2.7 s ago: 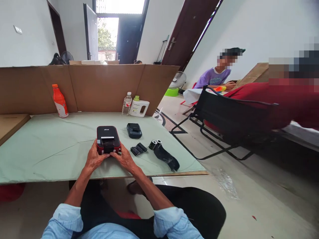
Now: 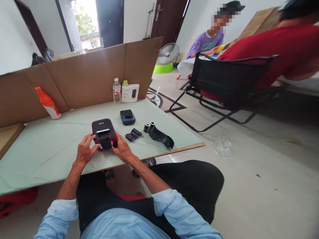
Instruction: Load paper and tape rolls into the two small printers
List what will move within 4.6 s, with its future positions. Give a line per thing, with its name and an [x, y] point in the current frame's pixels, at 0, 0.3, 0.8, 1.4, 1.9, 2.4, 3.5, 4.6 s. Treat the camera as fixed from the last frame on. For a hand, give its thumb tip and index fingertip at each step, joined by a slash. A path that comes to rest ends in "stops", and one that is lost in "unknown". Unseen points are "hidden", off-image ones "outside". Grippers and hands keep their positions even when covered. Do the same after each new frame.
red and black printer: [104, 133] [104, 134] [104, 134] [103, 135] [103, 132] [102, 131] [107, 120] [107, 120]
black paper roll with loose tail: hidden hidden hidden hidden [103, 138] [104, 139] [100, 122] [162, 106]
left hand: [98, 144]/[97, 137] [98, 143]/[97, 137] [97, 143]/[97, 138] [96, 143]/[96, 138] [97, 142]/[96, 136] [97, 142]/[98, 135] [100, 127]/[101, 127] [148, 107]/[152, 107]
right hand: [108, 146]/[112, 130] [109, 145]/[112, 130] [109, 146]/[112, 130] [108, 146]/[110, 130] [110, 145]/[111, 130] [110, 137]/[105, 130] [100, 118]/[105, 122] [181, 109]/[178, 111]

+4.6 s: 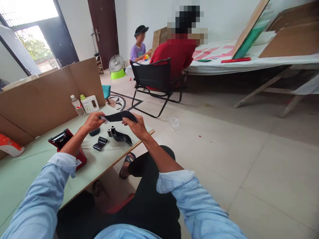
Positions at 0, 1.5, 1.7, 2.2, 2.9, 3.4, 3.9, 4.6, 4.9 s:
black paper roll with loose tail: [112, 118] [115, 133] [113, 131] [114, 131] [114, 137] stops
black paper roll with loose tail: [110, 132] hidden hidden [109, 132] [104, 146] [77, 152] [75, 154] [74, 160] [74, 161]
left hand: [103, 121]/[106, 119] [111, 135]/[114, 126] [108, 135]/[112, 124] [107, 135]/[110, 128] [101, 148]/[106, 144] [72, 157]/[77, 151] [67, 160]/[71, 156] [66, 161]/[72, 161] [67, 161]/[72, 159]
right hand: [122, 118]/[123, 119] [125, 138]/[121, 137] [126, 137]/[122, 137] [126, 137]/[123, 135] [107, 152]/[106, 145] [78, 152]/[81, 156] [77, 155]/[74, 156] [75, 157]/[74, 157] [74, 158]/[74, 158]

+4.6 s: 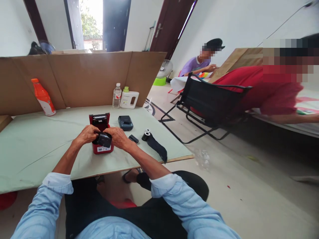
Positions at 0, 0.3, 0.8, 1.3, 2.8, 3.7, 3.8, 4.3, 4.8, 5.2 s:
red and black printer: [102, 138] [102, 138] [102, 138] [101, 136] [102, 136] [102, 137] [102, 137] [90, 137] [71, 135] [72, 136]
left hand: [97, 136]/[100, 138] [97, 136]/[100, 136] [94, 132]/[98, 133] [92, 124]/[92, 114] [96, 146]/[96, 134] [96, 147]/[95, 133] [97, 147]/[95, 133] [84, 147]/[82, 133] [68, 145]/[64, 133] [72, 145]/[62, 134]
right hand: [106, 136]/[103, 136] [104, 137]/[103, 136] [106, 136]/[100, 135] [109, 146]/[100, 142] [110, 146]/[109, 132] [108, 146]/[110, 130] [108, 146]/[110, 130] [95, 144]/[97, 128] [78, 146]/[80, 129] [93, 157]/[92, 150]

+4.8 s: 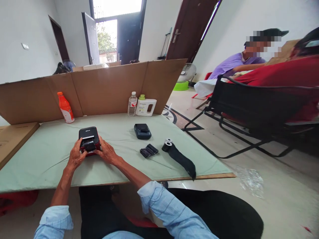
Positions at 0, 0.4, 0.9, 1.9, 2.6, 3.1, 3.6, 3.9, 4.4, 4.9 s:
small dark blue printer: [143, 131] [143, 131] [143, 131] [143, 131] [143, 131] [143, 131] [143, 131] [143, 131] [143, 127] [124, 140]
left hand: [86, 150]/[82, 138] [89, 150]/[81, 139] [91, 149]/[76, 137] [92, 149]/[77, 136] [92, 151]/[79, 139] [91, 150]/[80, 141] [90, 157]/[87, 155] [124, 150]/[123, 144] [142, 136]/[139, 134] [121, 149]/[120, 144]
right hand: [95, 151]/[97, 135] [109, 163]/[108, 156] [109, 161]/[109, 159] [135, 149]/[134, 144] [154, 148]/[152, 142] [155, 148]/[151, 143] [153, 146]/[152, 141] [148, 136]/[151, 130] [144, 131]/[145, 130] [127, 149]/[128, 140]

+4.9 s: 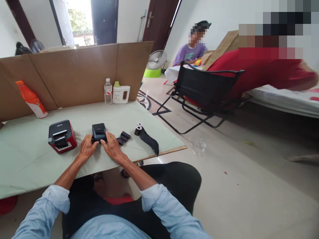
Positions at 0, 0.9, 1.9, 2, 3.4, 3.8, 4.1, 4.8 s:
left hand: [97, 141]/[96, 136] [100, 143]/[97, 126] [99, 143]/[96, 131] [97, 141]/[96, 131] [97, 137]/[95, 128] [97, 137]/[93, 128] [97, 137]/[94, 130] [97, 138]/[96, 132]
right hand: [102, 140]/[103, 131] [111, 137]/[109, 131] [103, 139]/[102, 131] [104, 138]/[102, 130] stops

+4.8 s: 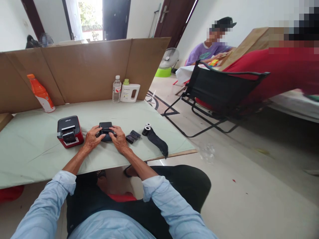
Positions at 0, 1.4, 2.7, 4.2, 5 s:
left hand: [104, 135]/[103, 128] [100, 129]/[101, 123] [102, 130]/[102, 122] [103, 128]/[106, 121] [104, 121]/[105, 118]
right hand: [110, 133]/[108, 129] [109, 132]/[110, 124] [111, 132]/[112, 123] [110, 131]/[106, 132] [120, 117]/[119, 118]

